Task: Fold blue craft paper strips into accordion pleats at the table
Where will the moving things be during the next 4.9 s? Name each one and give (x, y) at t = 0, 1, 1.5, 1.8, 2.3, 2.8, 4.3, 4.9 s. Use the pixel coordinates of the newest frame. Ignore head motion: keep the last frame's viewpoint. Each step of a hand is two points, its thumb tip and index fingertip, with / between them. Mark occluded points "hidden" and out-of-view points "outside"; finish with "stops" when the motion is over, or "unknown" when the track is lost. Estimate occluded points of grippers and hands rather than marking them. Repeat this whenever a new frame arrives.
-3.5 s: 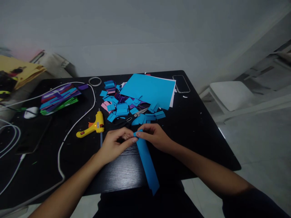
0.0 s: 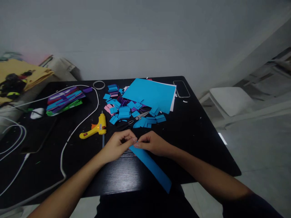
long folded blue paper strip: (151, 165) (138, 139) (140, 140) (141, 141) (141, 141) (141, 142) (141, 145) (140, 145)
left hand: (137, 138)/(135, 143) (121, 140)/(120, 143) (135, 145)/(139, 140) (137, 146)/(139, 141) (135, 146)/(141, 141) (139, 149)/(141, 141) (135, 144)/(137, 142) (134, 154)/(142, 146)
right hand: (133, 146)/(138, 152) (150, 138)/(143, 134) (147, 142)/(144, 143) (148, 143)/(145, 144) (149, 142)/(144, 142) (146, 146)/(143, 142) (145, 140)/(143, 140) (161, 149)/(153, 146)

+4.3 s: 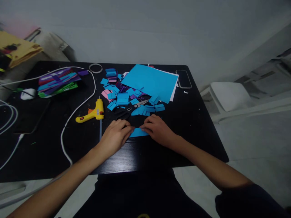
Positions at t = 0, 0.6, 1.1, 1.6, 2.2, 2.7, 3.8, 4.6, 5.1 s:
left hand: (132, 131)/(134, 129) (130, 140)/(139, 133) (129, 143)/(139, 133) (128, 142)/(139, 133) (131, 143)/(140, 133) (123, 145)/(132, 138) (124, 148)/(130, 139) (125, 148)/(130, 138) (125, 145)/(129, 139)
right hand: (143, 128)/(140, 128) (158, 137)/(150, 134) (157, 137)/(149, 130) (160, 141)/(156, 134) (145, 142)/(142, 133) (147, 141)/(144, 133) (133, 136)/(135, 137) (153, 133)/(155, 136) (165, 129)/(167, 133)

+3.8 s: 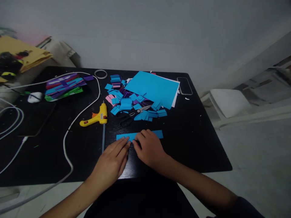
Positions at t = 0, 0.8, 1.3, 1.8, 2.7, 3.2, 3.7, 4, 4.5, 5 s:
long folded blue paper strip: (137, 136) (140, 136) (139, 138) (141, 138) (136, 139) (145, 140) (133, 152) (131, 137) (133, 141) (135, 145)
left hand: (126, 153)/(132, 144) (127, 152)/(132, 143) (127, 150)/(131, 143) (141, 141)/(138, 143) (113, 134)/(113, 136) (143, 144)/(143, 138) (143, 137)/(140, 138) (139, 125)/(134, 130) (139, 121)/(137, 127) (141, 122)/(138, 127)
right hand: (135, 140)/(137, 142) (155, 138)/(157, 142) (167, 135)/(169, 139) (148, 140)/(148, 142) (150, 140)/(147, 140) (153, 142)/(152, 139) (148, 136)/(143, 136) (143, 120)/(145, 115) (142, 124)/(143, 119) (141, 123)/(146, 120)

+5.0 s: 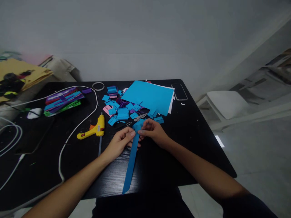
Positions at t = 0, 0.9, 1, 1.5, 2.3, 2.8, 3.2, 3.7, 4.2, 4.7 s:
long folded blue paper strip: (133, 156) (127, 154) (127, 154) (127, 154) (124, 151) (122, 148) (121, 148) (119, 152) (119, 155) (117, 156)
left hand: (137, 132)/(136, 137) (140, 137)/(136, 137) (141, 137)/(136, 137) (139, 135)/(137, 136) (138, 136)/(137, 140) (136, 132)/(135, 139) (136, 136)/(134, 139) stops
right hand: (138, 133)/(143, 128) (138, 132)/(143, 131) (138, 132)/(143, 131) (138, 132)/(141, 126) (137, 133)/(139, 132) (138, 131)/(139, 134) (138, 132)/(139, 134) (136, 134)/(138, 137) (135, 136)/(136, 140) (136, 138)/(136, 130)

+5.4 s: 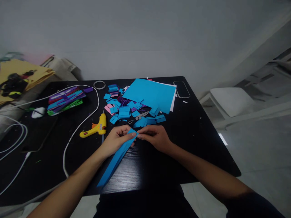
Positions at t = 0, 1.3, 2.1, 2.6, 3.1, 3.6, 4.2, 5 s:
long folded blue paper strip: (119, 156) (118, 160) (118, 164) (121, 163) (122, 163) (124, 157) (139, 126) (143, 160)
right hand: (138, 136)/(137, 133) (137, 136)/(137, 135) (136, 137)/(139, 139) (138, 133)/(141, 136) (138, 134)/(140, 138) (141, 129)/(144, 134) (153, 113)/(155, 120) (139, 133)/(139, 134)

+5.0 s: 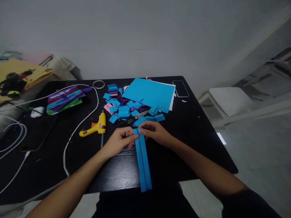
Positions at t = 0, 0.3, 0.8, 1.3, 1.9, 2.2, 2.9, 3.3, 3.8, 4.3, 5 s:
long folded blue paper strip: (142, 159) (144, 162) (145, 164) (145, 164) (146, 164) (150, 166) (152, 168) (152, 168) (152, 167) (151, 166) (147, 166)
left hand: (141, 136)/(133, 141) (142, 137)/(135, 145) (141, 137)/(137, 146) (141, 138)/(137, 146) (140, 137)/(137, 146) (137, 135)/(137, 133) (137, 137)/(139, 134) (138, 138)/(139, 136) (137, 137)/(138, 135) (138, 137)/(138, 135) (136, 132)/(135, 137)

